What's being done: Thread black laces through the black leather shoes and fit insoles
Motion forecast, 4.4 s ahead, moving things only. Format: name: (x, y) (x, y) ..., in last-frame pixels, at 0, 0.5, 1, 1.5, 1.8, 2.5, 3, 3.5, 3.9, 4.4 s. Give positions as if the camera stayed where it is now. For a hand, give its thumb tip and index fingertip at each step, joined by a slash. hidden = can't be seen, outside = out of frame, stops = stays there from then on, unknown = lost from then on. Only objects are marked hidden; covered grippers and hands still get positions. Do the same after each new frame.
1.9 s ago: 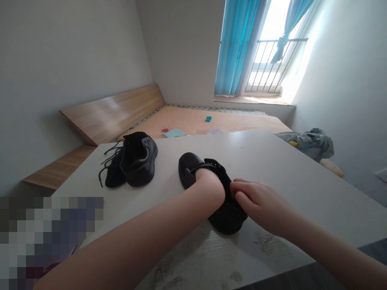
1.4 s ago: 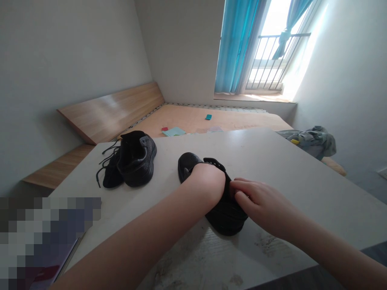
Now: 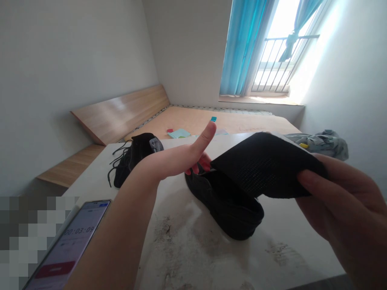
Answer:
black leather shoe: (223, 201) (220, 206) (220, 206) (222, 196) (217, 192) (208, 187) (64, 146) (97, 161) (97, 157) (88, 164)
black insole: (269, 167) (223, 157) (104, 159) (114, 168) (120, 174) stops
left hand: (211, 125)/(212, 174) (217, 133)/(218, 133) (114, 135)/(115, 139) unknown
right hand: (298, 175)/(280, 160) (244, 180)/(230, 175) (243, 220)/(232, 197) (247, 227)/(245, 221) (218, 232)/(227, 222) (252, 200)/(252, 188) (243, 205)/(243, 191) (244, 206)/(243, 190) (243, 206)/(242, 191) (243, 204)/(239, 193)

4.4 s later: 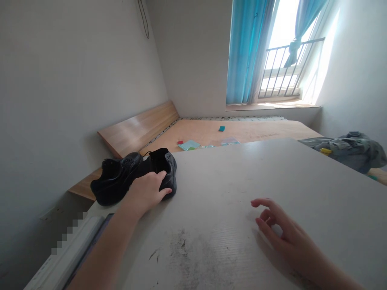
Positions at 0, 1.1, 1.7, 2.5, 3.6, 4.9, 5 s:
black leather shoe: (162, 171) (227, 209) (229, 220) stops
black insole: (139, 188) (139, 188) (136, 186) (137, 190) (146, 175) (140, 182) (140, 182)
black insole: hidden hidden (152, 161) (162, 164) (161, 167) (160, 144) (164, 139)
left hand: (170, 189)/(165, 181) (278, 275)/(248, 247) (161, 173)/(155, 170) (163, 170)/(157, 168) (154, 153)/(154, 158) (155, 143)/(154, 139) (160, 141)/(158, 137)
right hand: (259, 218)/(253, 206) (254, 228)/(243, 206) (254, 225)/(244, 207) (254, 222)/(246, 208) stops

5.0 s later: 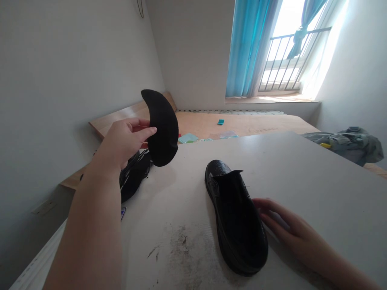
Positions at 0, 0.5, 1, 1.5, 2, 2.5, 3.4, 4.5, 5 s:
black insole: (162, 129) (152, 114) (231, 156) (249, 153) (241, 161) (248, 151) (251, 210) (312, 203) (361, 204)
left hand: (158, 130)/(156, 126) (152, 132)/(149, 132) (222, 141)/(214, 142) (227, 169)/(222, 172) (201, 160)/(199, 166) (172, 158)/(169, 160) (222, 155)/(219, 170) (234, 150)/(231, 164) (229, 175)/(224, 177)
right hand: (261, 215)/(249, 205) (261, 216)/(249, 206) (276, 185)/(259, 175) (256, 151)/(254, 162) (252, 158)/(250, 167) (255, 159)/(251, 163) (249, 173)/(234, 161) (246, 176)/(274, 147) (294, 185)/(319, 172)

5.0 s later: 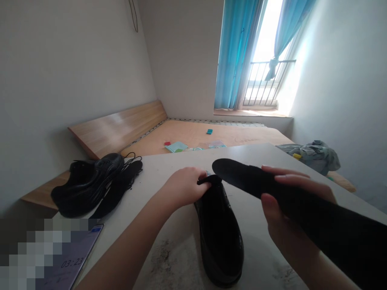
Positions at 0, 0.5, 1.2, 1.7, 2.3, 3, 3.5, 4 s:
black leather shoe: (218, 230) (219, 223) (228, 232) (222, 230) (221, 232) (219, 230) (234, 237) (235, 239)
black insole: (299, 209) (260, 258) (282, 252) (257, 252) (254, 249) (260, 252) (257, 236) (248, 231)
left hand: (212, 186)/(207, 188) (210, 182)/(203, 189) (205, 203)/(219, 190) (197, 214)/(226, 190) (199, 214)/(225, 189) (202, 211)/(221, 186) (214, 224)/(213, 182) (216, 220)/(215, 186)
right hand: (260, 195)/(275, 184) (243, 240)/(239, 231) (256, 224)/(257, 219) (238, 236)/(239, 225) (257, 230)/(223, 210) (261, 208)/(242, 193) (291, 259)/(262, 230) (284, 241)/(266, 247)

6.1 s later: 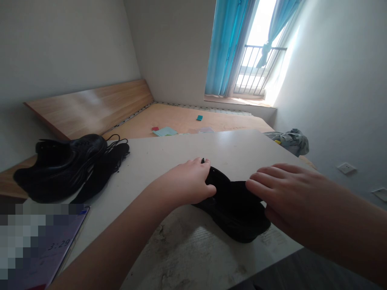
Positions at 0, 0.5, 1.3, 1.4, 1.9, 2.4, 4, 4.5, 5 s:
black leather shoe: (230, 207) (230, 208) (231, 207) (231, 207) (223, 208) (224, 214) (227, 204) (230, 205) (227, 203)
black insole: (245, 200) (238, 201) (242, 201) (243, 201) (218, 190) hidden (227, 195) stops
left hand: (212, 187)/(209, 166) (212, 187)/(209, 165) (211, 187)/(210, 162) (212, 186)/(209, 161) (210, 184)/(209, 162) (211, 182)/(209, 163) (209, 181)/(209, 160) stops
right hand: (266, 199)/(259, 202) (251, 209)/(249, 193) (263, 196)/(268, 207) (265, 198)/(272, 211) (238, 206)/(239, 210) unknown

